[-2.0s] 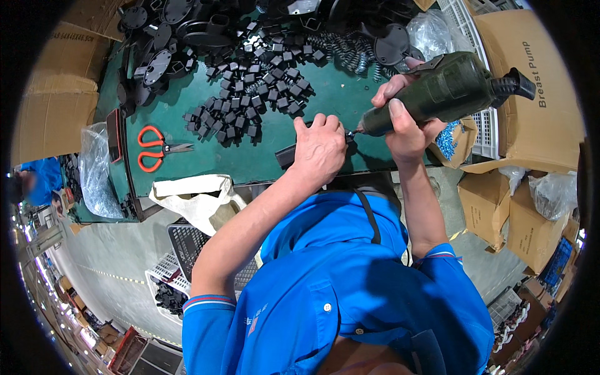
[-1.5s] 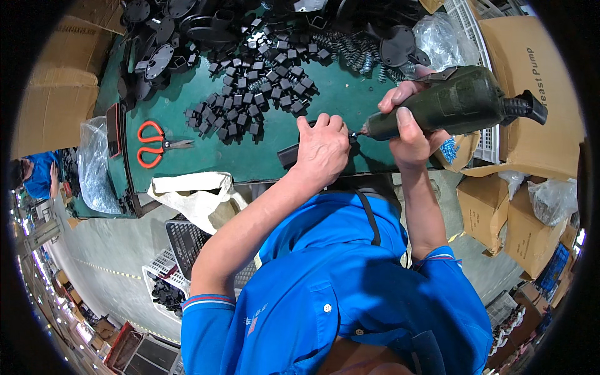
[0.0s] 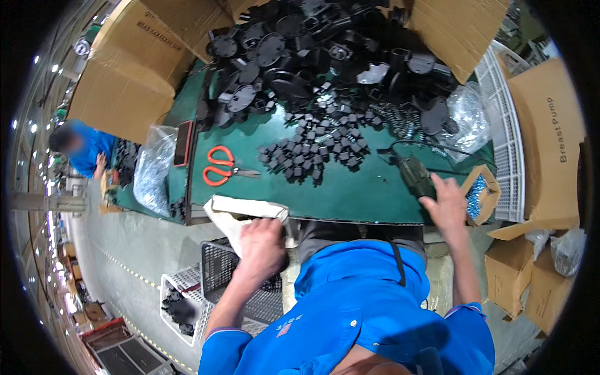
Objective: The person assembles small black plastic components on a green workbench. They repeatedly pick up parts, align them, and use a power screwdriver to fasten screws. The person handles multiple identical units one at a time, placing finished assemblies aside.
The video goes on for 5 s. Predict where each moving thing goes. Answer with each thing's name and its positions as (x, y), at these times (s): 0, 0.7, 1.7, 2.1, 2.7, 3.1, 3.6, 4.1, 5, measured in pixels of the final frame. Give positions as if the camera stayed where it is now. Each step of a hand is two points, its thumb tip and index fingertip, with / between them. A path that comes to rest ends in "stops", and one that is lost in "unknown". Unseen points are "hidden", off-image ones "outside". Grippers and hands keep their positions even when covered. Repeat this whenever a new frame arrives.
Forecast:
black round plastic housing: hidden hidden (370, 173) (372, 206) stops
small metal coil spring: hidden hidden hidden hidden hidden (336, 145) (342, 156) (345, 185) hidden
small black plastic cap: hidden hidden hidden hidden hidden hidden hidden (367, 159) (390, 182)
left hand: (283, 242)/(278, 228) (289, 151)/(279, 141) (334, 185)/(342, 179) (337, 212)/(354, 205) (332, 138)/(333, 125) (330, 147)/(329, 140) (346, 162)/(344, 153) (346, 191)/(343, 182) (382, 189)/(379, 179)
right hand: (424, 200)/(436, 173) (478, 195)/(481, 193) (447, 248)/(447, 248) (451, 249)/(451, 250) (451, 250)/(452, 250) (451, 250)/(453, 248) (430, 207)/(435, 196) (364, 166)/(365, 150) (394, 190)/(391, 175)

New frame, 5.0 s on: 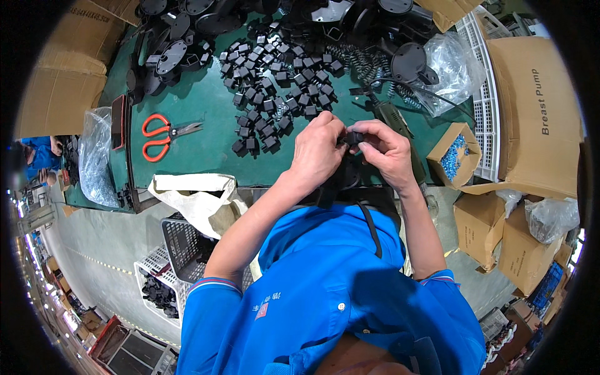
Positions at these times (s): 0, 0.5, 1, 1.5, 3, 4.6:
green electric screwdriver: (397, 128) (397, 128) (397, 128) (397, 128) (392, 131) (397, 143)
black round plastic housing: (344, 174) (341, 174) (350, 189) (344, 194) (297, 164) (344, 175)
small black plastic cap: (354, 139) (345, 144) (347, 156) (346, 159) hidden hidden
left hand: (345, 146)/(340, 134) (336, 164)/(326, 142) (328, 166)/(339, 161) (325, 172)/(336, 163) (337, 162)/(338, 143) (336, 166)/(332, 150)
right hand: (360, 147)/(355, 130) (350, 150)/(347, 136) (348, 165)/(353, 150) (347, 168)/(354, 154) (389, 154)/(407, 125) (345, 167)/(346, 151)

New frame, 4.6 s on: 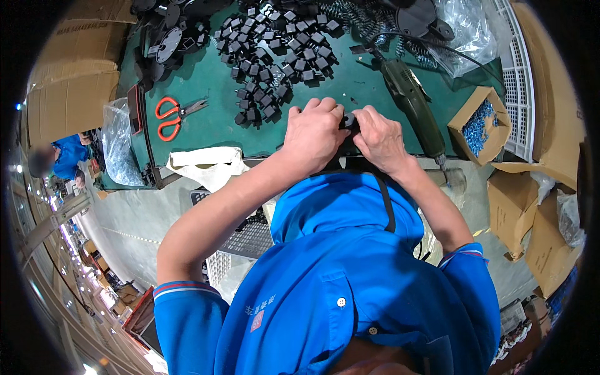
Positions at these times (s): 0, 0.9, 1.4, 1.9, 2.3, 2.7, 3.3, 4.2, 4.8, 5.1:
green electric screwdriver: (413, 108) (418, 83) (442, 71) (434, 70) (427, 79) (413, 82) (391, 74) (399, 85) stops
black round plastic housing: (345, 143) (301, 138) (302, 137) (301, 138) (301, 139) (302, 134) (325, 147) (272, 182) hidden hidden
small blue screw: (447, 181) (387, 142) (348, 122) (346, 121) (343, 122) (336, 121) (328, 119) (279, 177) hidden hidden
left hand: (344, 133)/(339, 116) (351, 128)/(349, 118) (353, 130)/(349, 117) (354, 131)/(349, 118) (354, 131)/(350, 118) (356, 133)/(352, 118) (331, 140)/(333, 116) (276, 195)/(267, 170) (199, 21)/(179, 6) (192, 14)/outside
right hand: (356, 133)/(356, 116) (415, 109)/(427, 85) (412, 73)/(421, 30) (399, 75)/(407, 33) (373, 95)/(387, 44) (373, 125)/(347, 55) (388, 96)/(408, 74) (463, 105)/(467, 108) (486, 124)/(488, 124) (451, 170)/(447, 168)

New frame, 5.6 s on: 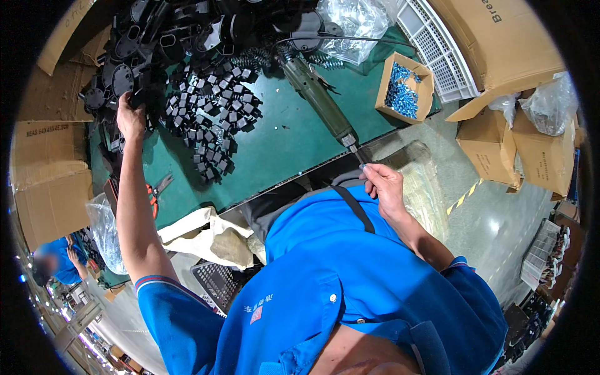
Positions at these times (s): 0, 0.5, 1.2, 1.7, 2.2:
black round plastic housing: (123, 81) (125, 78) (267, 181) (296, 152) (296, 152)
small black plastic cap: hidden hidden (254, 95) (270, 79) (281, 108)
left hand: (140, 104)/(129, 92) (144, 101)/(135, 93) (249, 174)/(278, 158) (237, 107)/(238, 102) (246, 100)/(244, 91)
right hand: (365, 169)/(361, 168) (361, 170)/(361, 165) (254, 101)/(255, 90) (274, 84)/(268, 76) (281, 106)/(273, 97)

